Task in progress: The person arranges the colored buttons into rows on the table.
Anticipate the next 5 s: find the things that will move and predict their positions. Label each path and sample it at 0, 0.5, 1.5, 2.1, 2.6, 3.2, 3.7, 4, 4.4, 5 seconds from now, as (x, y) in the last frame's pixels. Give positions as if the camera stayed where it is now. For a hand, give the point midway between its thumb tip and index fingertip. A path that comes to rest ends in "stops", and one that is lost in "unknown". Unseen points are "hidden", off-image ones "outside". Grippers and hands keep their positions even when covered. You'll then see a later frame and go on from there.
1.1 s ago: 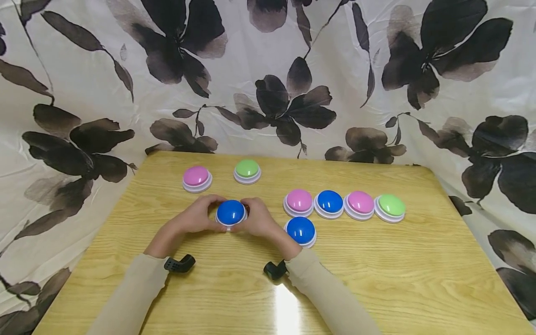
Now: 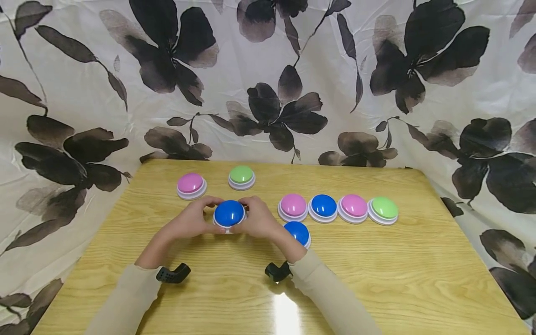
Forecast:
blue button with white base: (229, 215) (247, 214) (300, 221) (319, 227) (326, 230) (328, 232) stops
left hand: (220, 215) (236, 215) (288, 221) (306, 226) (313, 228) (316, 230) stops
right hand: (227, 215) (244, 214) (295, 221) (314, 226) (320, 230) (323, 232) stops

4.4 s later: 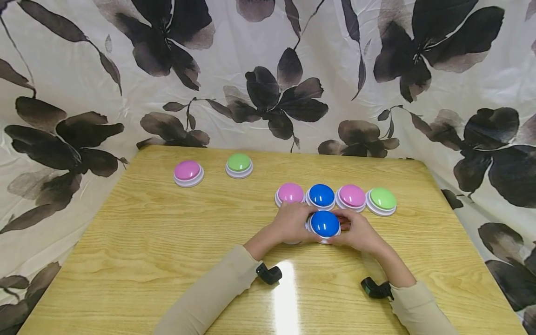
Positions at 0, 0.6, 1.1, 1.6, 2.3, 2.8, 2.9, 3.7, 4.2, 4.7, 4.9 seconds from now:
left hand: (314, 224) (313, 224) (306, 214) (273, 204) (240, 206) (219, 195) (214, 190) (188, 174) (182, 168) (179, 172) (179, 173)
right hand: (319, 225) (320, 225) (324, 221) (315, 209) (284, 206) (267, 202) (264, 201) (240, 197) (227, 195) (220, 193) (214, 193)

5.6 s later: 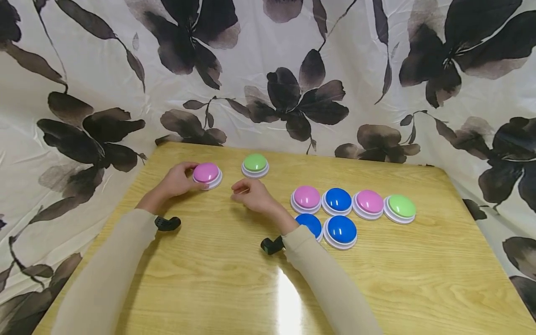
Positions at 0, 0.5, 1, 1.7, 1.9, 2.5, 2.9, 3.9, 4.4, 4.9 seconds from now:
pink button with white base: (207, 175) (211, 186) (218, 195) (221, 202) (221, 202) (221, 202) (230, 200) (293, 203) (328, 205) (355, 218)
left hand: (198, 176) (203, 186) (209, 195) (213, 202) (212, 203) (212, 202) (220, 199) (281, 203) (314, 204) (339, 214)
right hand: (225, 192) (224, 192) (228, 196) (226, 199) (222, 200) (219, 201) (226, 199) (286, 202) (320, 204) (347, 217)

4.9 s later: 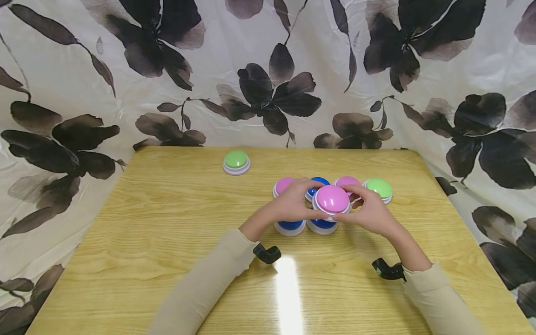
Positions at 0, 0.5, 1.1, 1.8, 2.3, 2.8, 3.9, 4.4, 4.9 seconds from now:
pink button with white base: (332, 201) (350, 205) (359, 208) (357, 211) (357, 214) (357, 215) (355, 217) stops
left hand: (318, 200) (337, 203) (347, 207) (346, 210) (347, 213) (345, 215) (338, 206) (309, 190) (270, 191)
right hand: (326, 202) (345, 206) (353, 209) (351, 211) (350, 214) (349, 215) (352, 210) (330, 191) (295, 189)

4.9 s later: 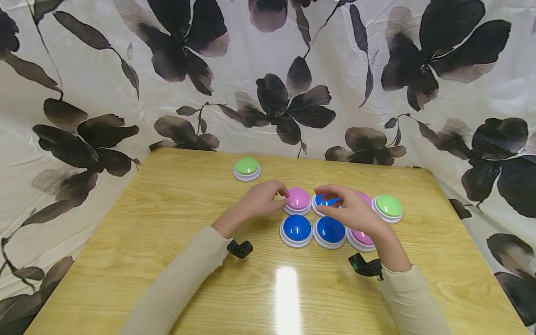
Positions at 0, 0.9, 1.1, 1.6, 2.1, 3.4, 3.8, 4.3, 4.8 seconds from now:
green button with white base: (246, 168) (246, 168) (246, 168) (246, 168) (247, 168) (245, 173) (242, 180) (239, 187) (237, 190)
left hand: (281, 199) (233, 184) (228, 178) (228, 173) (233, 169) (239, 174) (235, 181) (233, 188) (231, 191)
right hand: (307, 199) (280, 194) (275, 191) (262, 182) (258, 176) (257, 179) (253, 181) (245, 190) (239, 191)

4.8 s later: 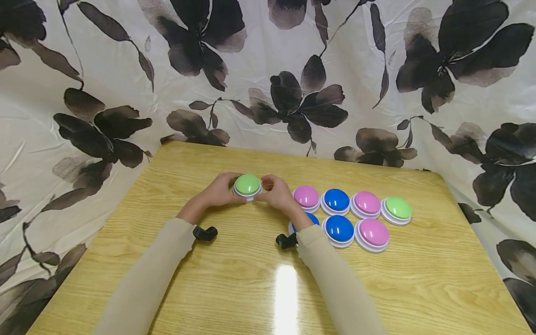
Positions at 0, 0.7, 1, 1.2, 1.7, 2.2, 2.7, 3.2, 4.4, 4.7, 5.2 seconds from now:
green button with white base: (247, 186) (247, 186) (247, 187) (248, 188) (251, 187) (272, 187) (303, 195) (339, 202) (401, 215) (408, 222) (410, 227)
left hand: (240, 187) (238, 188) (239, 189) (238, 190) (241, 188) (260, 189) (291, 197) (326, 204) (386, 215) (393, 221) (395, 226)
right hand: (249, 187) (245, 189) (245, 190) (245, 190) (249, 189) (269, 190) (295, 196) (331, 204) (393, 217) (401, 223) (403, 228)

